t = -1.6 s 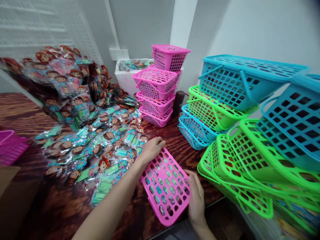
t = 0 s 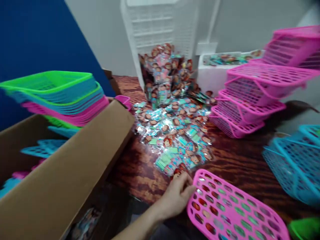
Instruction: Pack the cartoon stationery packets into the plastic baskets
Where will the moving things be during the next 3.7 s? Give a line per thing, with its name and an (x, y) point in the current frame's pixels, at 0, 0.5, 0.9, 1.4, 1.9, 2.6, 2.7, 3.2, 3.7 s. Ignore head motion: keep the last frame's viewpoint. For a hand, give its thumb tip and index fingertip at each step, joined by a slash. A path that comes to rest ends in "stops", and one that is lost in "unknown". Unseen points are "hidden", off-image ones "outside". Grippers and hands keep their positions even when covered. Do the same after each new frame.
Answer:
pink lidded basket filled with packets: (235, 212) (227, 211) (224, 210) (228, 211) (227, 208) (228, 209) (228, 209) (229, 209) (231, 212)
left hand: (195, 187)/(191, 189) (218, 173)/(211, 173) (219, 171)/(214, 176) (221, 175)/(214, 178) unknown

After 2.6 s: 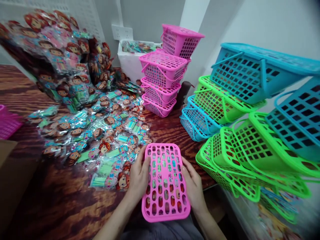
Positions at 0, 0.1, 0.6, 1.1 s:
left hand: (149, 157)/(148, 147) (148, 156)/(148, 147) (152, 147)/(154, 148) (150, 211)/(143, 220)
right hand: (182, 167)/(179, 158) (182, 164)/(179, 156) (173, 144)/(173, 151) (189, 199)/(188, 208)

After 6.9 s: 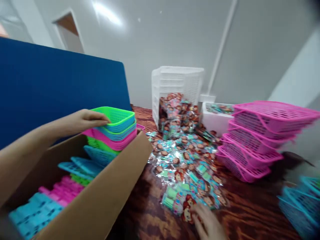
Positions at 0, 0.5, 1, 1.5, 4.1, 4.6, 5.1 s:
empty green plastic basket: (114, 116) (109, 112) (102, 114) (98, 111) (169, 139) (102, 113) (138, 121)
stack of nested blue baskets: (119, 130) (119, 130) (119, 130) (109, 125) hidden hidden (223, 88)
left hand: (109, 123)/(106, 124) (106, 119)/(105, 121) (96, 113)/(97, 114) (91, 119)/(94, 117) unknown
right hand: (192, 214)/(187, 215) (125, 119)/(122, 106) (108, 123)/(113, 124) (110, 107)/(112, 109) (174, 148)/(174, 150) (112, 127)/(105, 119) (220, 174)/(215, 173)

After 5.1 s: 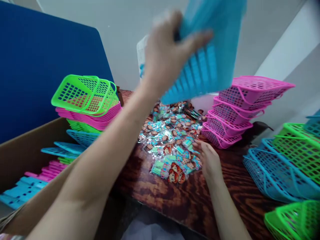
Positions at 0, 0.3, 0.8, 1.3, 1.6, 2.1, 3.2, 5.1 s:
stack of nested blue baskets: (205, 57) (221, 159) (223, 191) (220, 185) (217, 187) (213, 191) (209, 189) (176, 183)
left hand: (199, 29)/(184, 54) (227, 173)/(216, 166) (200, 199)/(202, 187) (202, 192)/(200, 197) (209, 191)/(202, 194) (197, 176)/(196, 179) (203, 182)/(200, 184) (149, 164)/(150, 164)
right hand: (201, 143)/(198, 143) (253, 192)/(251, 186) (262, 212)/(249, 200) (211, 203)/(209, 208) (212, 200)/(206, 203) (225, 210)/(219, 203) (220, 185)/(216, 181) (204, 161)/(205, 154)

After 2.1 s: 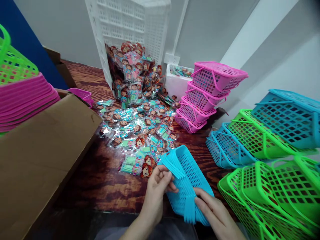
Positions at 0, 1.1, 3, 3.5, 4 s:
stack of nested blue baskets: (186, 183) (183, 182) (148, 185) (105, 185) (112, 167)
left hand: (172, 172)/(170, 174) (177, 178)/(174, 179) (111, 171)/(113, 169) (76, 189)/(79, 177) (93, 175)/(89, 165)
right hand: (197, 201)/(191, 191) (194, 177)/(189, 172) (177, 150)/(178, 143) (125, 204)/(127, 177) (138, 171)/(132, 162)

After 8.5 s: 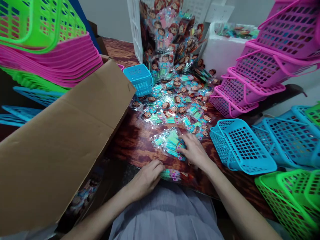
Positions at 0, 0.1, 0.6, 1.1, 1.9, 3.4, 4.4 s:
teal cartoon stationery packet: (175, 152) (175, 152) (175, 153) (169, 162) (173, 167) hidden hidden
teal cartoon stationery packet: hidden hidden hidden (176, 153) (176, 153) (175, 156) (171, 165)
left hand: (158, 175)/(165, 174) (159, 174)/(165, 174) (161, 176)/(166, 174) (160, 176)/(166, 174) (157, 176)/(163, 172) (163, 173)/(171, 170) (164, 175)/(169, 171)
right hand: (179, 147)/(179, 139) (179, 148)/(179, 137) (184, 150)/(185, 148) (177, 168)/(171, 162) (187, 173)/(177, 168) (181, 143)/(183, 137) (181, 170)/(174, 164)

